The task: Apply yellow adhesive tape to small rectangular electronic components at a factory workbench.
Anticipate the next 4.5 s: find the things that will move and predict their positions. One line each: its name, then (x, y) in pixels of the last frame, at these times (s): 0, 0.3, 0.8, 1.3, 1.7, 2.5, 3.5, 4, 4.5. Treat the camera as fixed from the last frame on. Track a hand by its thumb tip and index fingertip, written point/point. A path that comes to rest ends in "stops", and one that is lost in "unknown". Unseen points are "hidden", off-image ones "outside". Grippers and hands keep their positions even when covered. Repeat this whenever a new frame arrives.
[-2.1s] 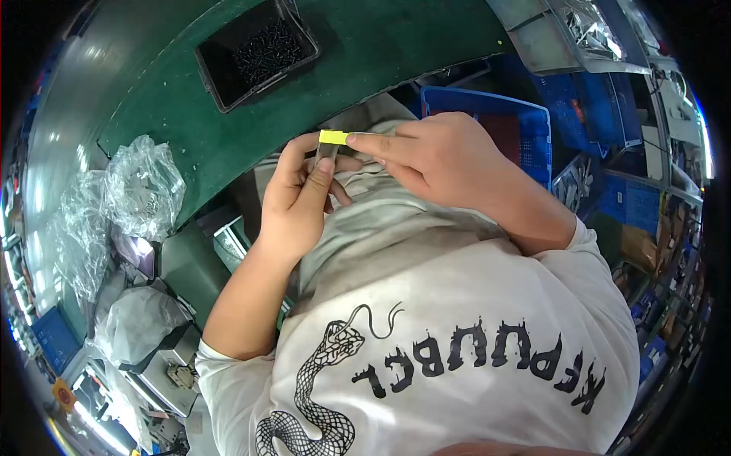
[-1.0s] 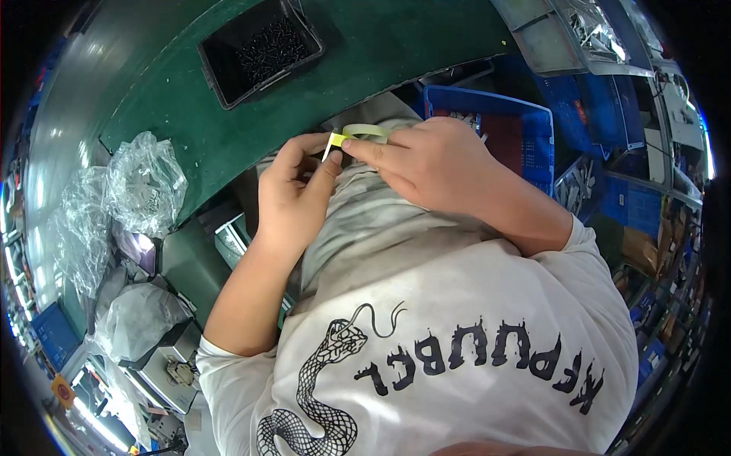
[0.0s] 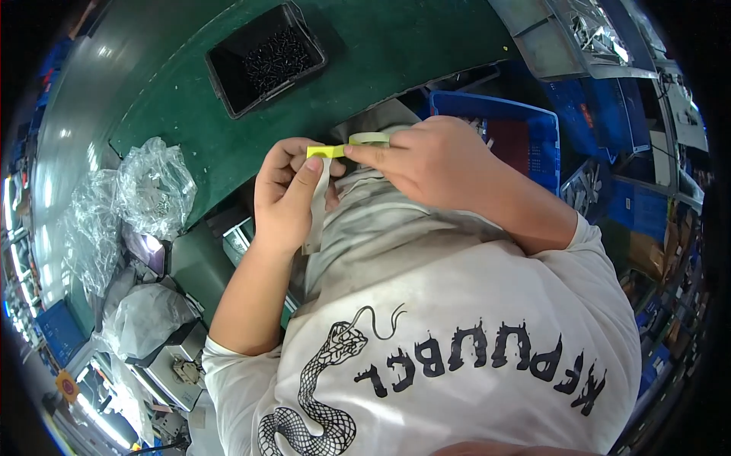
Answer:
yellow tape roll: (372, 140) (383, 115) (342, 7) (338, 8) (333, 13) (346, 13) (380, 35) stops
flat silver rectangular strip: (318, 198) (317, 191) (286, 98) (306, 87) (305, 89) (297, 87) (430, 162) hidden hidden
left hand: (313, 159)/(318, 148) (325, 134)/(322, 143) (281, 19)/(284, 37) (280, 20)/(281, 39) (280, 21)/(278, 41) (270, 27)/(272, 40) (438, 179)/(439, 120) (320, 163)/(309, 129) (333, 167)/(332, 147)
right hand: (388, 166)/(355, 147) (391, 147)/(348, 138) (349, 26)/(314, 23) (345, 26)/(312, 20) (341, 30)/(310, 24) (338, 37)/(312, 27) (440, 192)/(441, 182) (581, 41)/(581, 18) (570, 47)/(566, 33)

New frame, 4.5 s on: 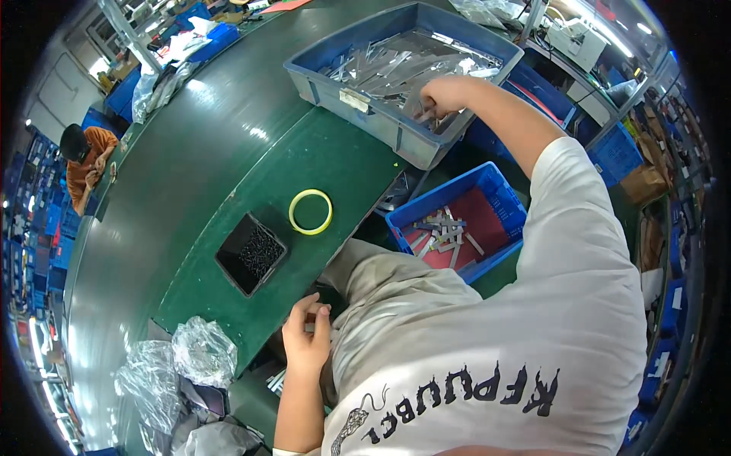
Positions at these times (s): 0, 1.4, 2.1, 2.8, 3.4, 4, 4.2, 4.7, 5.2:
yellow tape roll: (311, 212) (330, 238) (326, 282) (325, 283) (322, 292) (323, 278) stops
flat silver rectangular strip: (425, 113) (310, 303) (321, 306) (321, 307) (322, 319) (302, 308) (315, 318) (310, 312) (313, 307)
left hand: (322, 310)/(316, 297) (310, 300)/(317, 298) (324, 305)/(329, 303) (323, 304)/(330, 306) (306, 301)/(327, 318) (305, 304)/(313, 299) (307, 305)/(317, 297) (326, 308)/(302, 300) (312, 305)/(313, 294)
right hand: (442, 115)/(434, 105) (349, 247)/(345, 243) (345, 288)/(343, 284) (344, 289)/(342, 285) (344, 309)/(337, 298) (344, 290)/(319, 277) (344, 292)/(316, 286) (341, 295)/(315, 291) (344, 289)/(319, 285)

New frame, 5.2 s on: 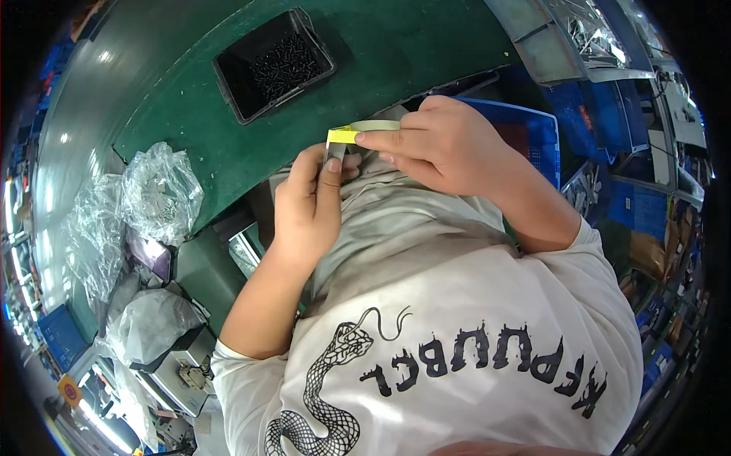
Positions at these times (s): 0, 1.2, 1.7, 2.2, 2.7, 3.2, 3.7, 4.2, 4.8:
yellow tape roll: (377, 128) (381, 116) (342, 20) (330, 17) (328, 22) (327, 25) (329, 29) (366, 35) (367, 29)
flat silver rectangular strip: (333, 165) (341, 191) (329, 114) (323, 94) (323, 94) (320, 96) (314, 95) (274, 114) (323, 173)
left hand: (334, 161)/(339, 147) (336, 147)/(342, 167) (298, 44)/(297, 69) (286, 32)/(294, 55) (288, 32)/(295, 56) (286, 37)/(293, 58) (294, 36)/(289, 54) (220, 96)/(233, 103) (313, 138)/(339, 148)
right hand: (392, 159)/(362, 139) (395, 152)/(360, 149) (359, 41)/(317, 41) (341, 35)/(312, 31) (341, 39)/(312, 34) (343, 45)/(313, 38) (344, 50)/(314, 42) (347, 93)/(336, 65) (330, 195)/(316, 195)

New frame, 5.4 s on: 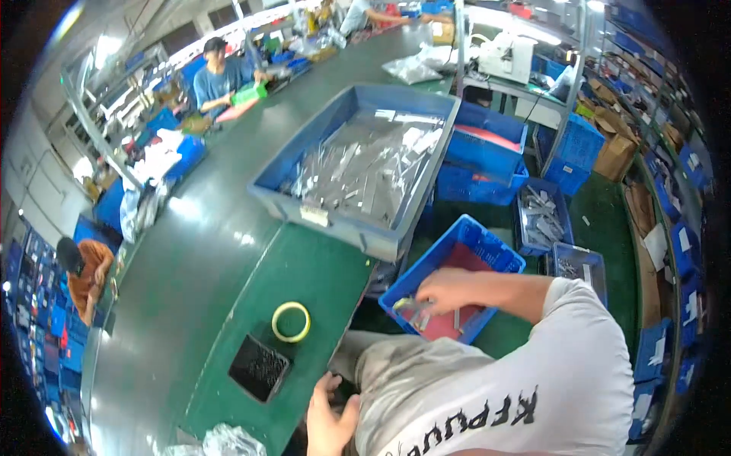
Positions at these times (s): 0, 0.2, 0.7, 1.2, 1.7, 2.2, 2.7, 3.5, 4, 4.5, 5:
yellow tape roll: (291, 321) (291, 321) (291, 321) (291, 321) (291, 321) (291, 321) (303, 317) (325, 366) stops
flat silver rectangular strip: hidden hidden hidden (368, 196) (321, 298) (335, 379) (320, 384) (324, 386) (325, 386) (326, 386) (334, 397)
left hand: (354, 395)/(333, 378) (351, 397)/(327, 376) (357, 395)/(341, 377) (356, 394)/(342, 382) (342, 395)/(319, 380) (342, 379)/(344, 378) (332, 384)/(336, 383) (331, 388)/(332, 389) (332, 387)/(333, 391) (333, 387)/(333, 391) (344, 392)/(339, 393)
right hand: (423, 316)/(422, 306) (418, 284)/(417, 277) (375, 189)/(367, 181) (372, 188)/(365, 178) (341, 279)/(339, 273) (307, 330)/(303, 324) (317, 330)/(314, 324) (349, 373)/(343, 368) stops

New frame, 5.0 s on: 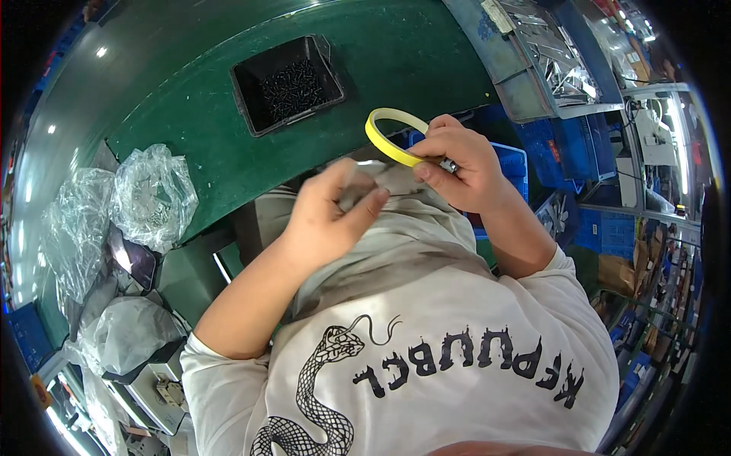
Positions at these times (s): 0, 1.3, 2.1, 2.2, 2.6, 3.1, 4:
yellow tape roll: (399, 137) (397, 150) (398, 152) (399, 154) (398, 162) (396, 150) (404, 161)
flat silver rectangular strip: (356, 188) (334, 166) (332, 169) (335, 171) (345, 178) (348, 184) (356, 171)
left hand: (378, 191)/(368, 187) (367, 183)/(363, 177) (356, 177)/(358, 164) (357, 180)/(357, 168) (356, 187)/(351, 176) (361, 199)/(354, 189) (361, 169)/(360, 174)
right hand: (414, 169)/(412, 157) (400, 197)/(396, 178) (399, 199)/(396, 182) (400, 201)/(396, 185) (398, 207)/(392, 193) (399, 190)/(391, 174) (396, 161)/(393, 156)

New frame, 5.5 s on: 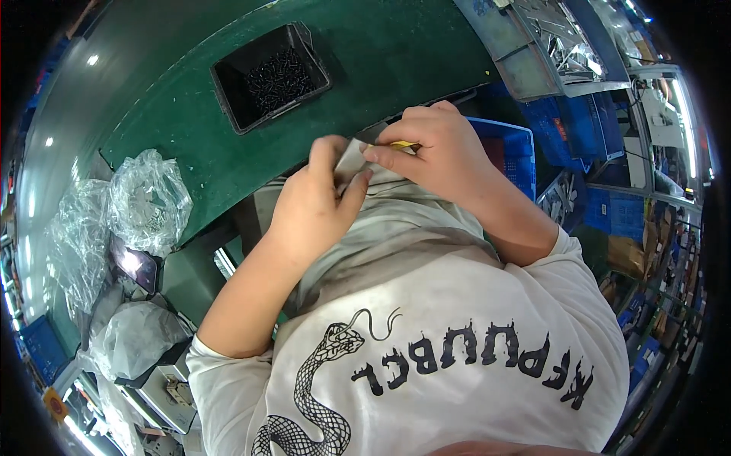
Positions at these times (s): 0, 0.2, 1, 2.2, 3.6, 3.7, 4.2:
yellow tape roll: (402, 146) (386, 140) (384, 133) (391, 123) (396, 136) (396, 136) (382, 132)
flat silver rectangular strip: (349, 163) (336, 146) (340, 157) (323, 154) (327, 152) (329, 148) (333, 170)
left hand: (361, 174)/(348, 153) (345, 163)/(324, 133) (339, 150)/(340, 144) (319, 136)/(336, 138) (350, 165)/(334, 142) (343, 157)/(334, 137) (335, 149)/(342, 144)
right hand: (377, 161)/(384, 146) (384, 154)/(370, 128) (398, 153)/(372, 132) (406, 148)/(374, 123) (405, 149)/(387, 125) (405, 149)/(386, 124) (399, 152)/(376, 125)

